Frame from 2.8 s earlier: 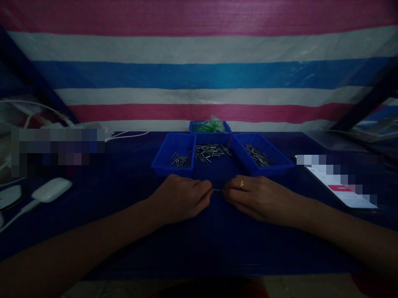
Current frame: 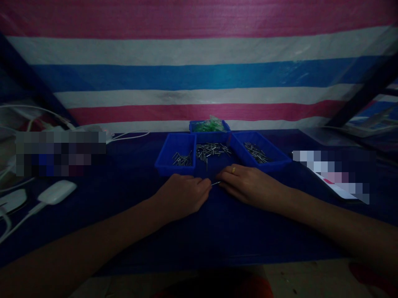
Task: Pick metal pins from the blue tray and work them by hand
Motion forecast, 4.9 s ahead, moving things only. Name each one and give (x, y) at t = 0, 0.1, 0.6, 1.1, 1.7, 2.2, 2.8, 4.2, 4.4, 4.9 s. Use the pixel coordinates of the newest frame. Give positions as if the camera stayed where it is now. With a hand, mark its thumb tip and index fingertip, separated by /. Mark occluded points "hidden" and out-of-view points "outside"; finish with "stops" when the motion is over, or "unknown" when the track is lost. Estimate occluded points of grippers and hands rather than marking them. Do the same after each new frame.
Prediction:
left hand: (208, 190)/(203, 192) (208, 188)/(203, 191) (213, 190)/(211, 187) (213, 194)/(214, 190) (210, 193)/(209, 192) (211, 191)/(208, 188) (209, 188)/(203, 188) (210, 190)/(203, 192) (211, 190)/(202, 192) (212, 192)/(202, 196)
right hand: (223, 186)/(220, 184) (222, 185)/(222, 186) (221, 191)/(223, 191) (219, 193)/(226, 191) (220, 195)/(226, 192) (221, 189)/(225, 190) (223, 187)/(224, 188) (225, 189)/(228, 190) stops

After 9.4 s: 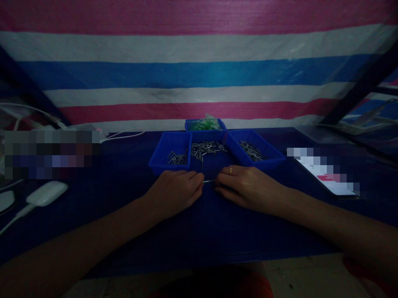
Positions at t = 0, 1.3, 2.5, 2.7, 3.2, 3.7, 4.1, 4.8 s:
thin metal pin: (203, 163) (203, 163) hidden hidden (213, 171) (209, 189) (209, 192) (209, 179)
left hand: (201, 185)/(197, 187) (202, 182)/(205, 175) (200, 185)/(196, 184) (199, 185)/(195, 184) (200, 185)/(195, 185) (204, 193)/(198, 192) (206, 196)/(200, 197) (202, 183)/(199, 183)
right hand: (220, 190)/(220, 189) (219, 190)/(207, 180) (213, 186)/(203, 168) (208, 186)/(198, 170) (219, 181)/(212, 182) (221, 190)/(214, 196) (221, 191)/(212, 196) (219, 182)/(219, 184)

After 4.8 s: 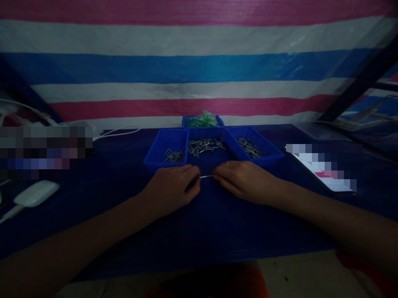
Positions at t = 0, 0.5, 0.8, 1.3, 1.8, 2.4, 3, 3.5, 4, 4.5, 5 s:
thin metal pin: (206, 176) (209, 179) (211, 189) (208, 183) (207, 176) (210, 179) (204, 187) (206, 178) (210, 179) (205, 189) (207, 185)
left hand: (199, 181)/(196, 181) (204, 184)/(205, 180) (207, 190)/(209, 187) (202, 186)/(204, 183) (200, 184)/(197, 184) (206, 185)/(208, 179) (202, 189)/(202, 186) (200, 184)/(196, 184) (206, 186)/(206, 180) (206, 192)/(203, 190) (205, 189)/(197, 188)
right hand: (216, 180)/(217, 181) (214, 183)/(215, 184) (213, 187)/(214, 187) (212, 191)/(215, 185) (214, 178)/(218, 181) (213, 186)/(215, 187) (214, 190)/(213, 185) (216, 181)/(217, 182) (215, 183)/(216, 185) (213, 186)/(210, 181) (214, 187)/(214, 188)

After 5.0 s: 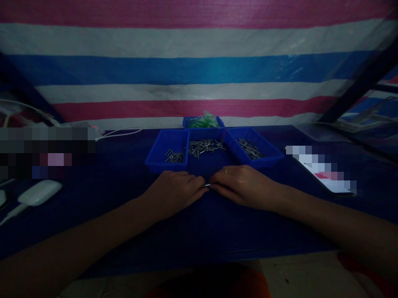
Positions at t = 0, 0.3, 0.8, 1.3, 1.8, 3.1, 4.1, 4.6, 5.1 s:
thin metal pin: (207, 185) (209, 179) (209, 179) (208, 180) (208, 181) (208, 176) (208, 176) (208, 177) (210, 179)
left hand: (206, 190)/(197, 188) (200, 186)/(196, 186) (198, 186)/(196, 186) (199, 185)/(195, 183) (200, 184)/(197, 185) (197, 181)/(195, 182) (200, 181)/(197, 181) (199, 181)/(195, 181) (197, 183)/(197, 182)
right hand: (215, 187)/(214, 188) (217, 179)/(219, 181) (218, 180)/(219, 181) (218, 182)/(221, 183) (218, 183)/(221, 184) (217, 178)/(220, 181) (216, 179)/(219, 181) (217, 181)/(218, 180) (220, 180)/(220, 180)

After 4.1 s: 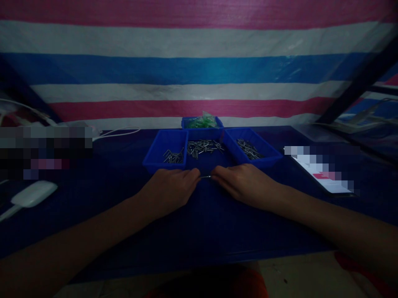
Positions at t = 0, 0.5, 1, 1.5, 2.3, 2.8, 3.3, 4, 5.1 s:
left hand: (198, 181)/(195, 181) (197, 182)/(193, 181) (195, 184)/(195, 182) (196, 181)/(194, 181) (196, 180)/(193, 181) (195, 174)/(192, 170) (197, 184)/(199, 177) (198, 186)/(193, 186) (197, 186)/(193, 186)
right hand: (214, 180)/(217, 181) (215, 181)/(217, 181) (218, 181)/(219, 180) (214, 179)/(219, 182) (213, 180)/(213, 175) (213, 190)/(211, 188) (231, 145)/(241, 112) (208, 185)/(205, 165) (208, 179)/(207, 163)

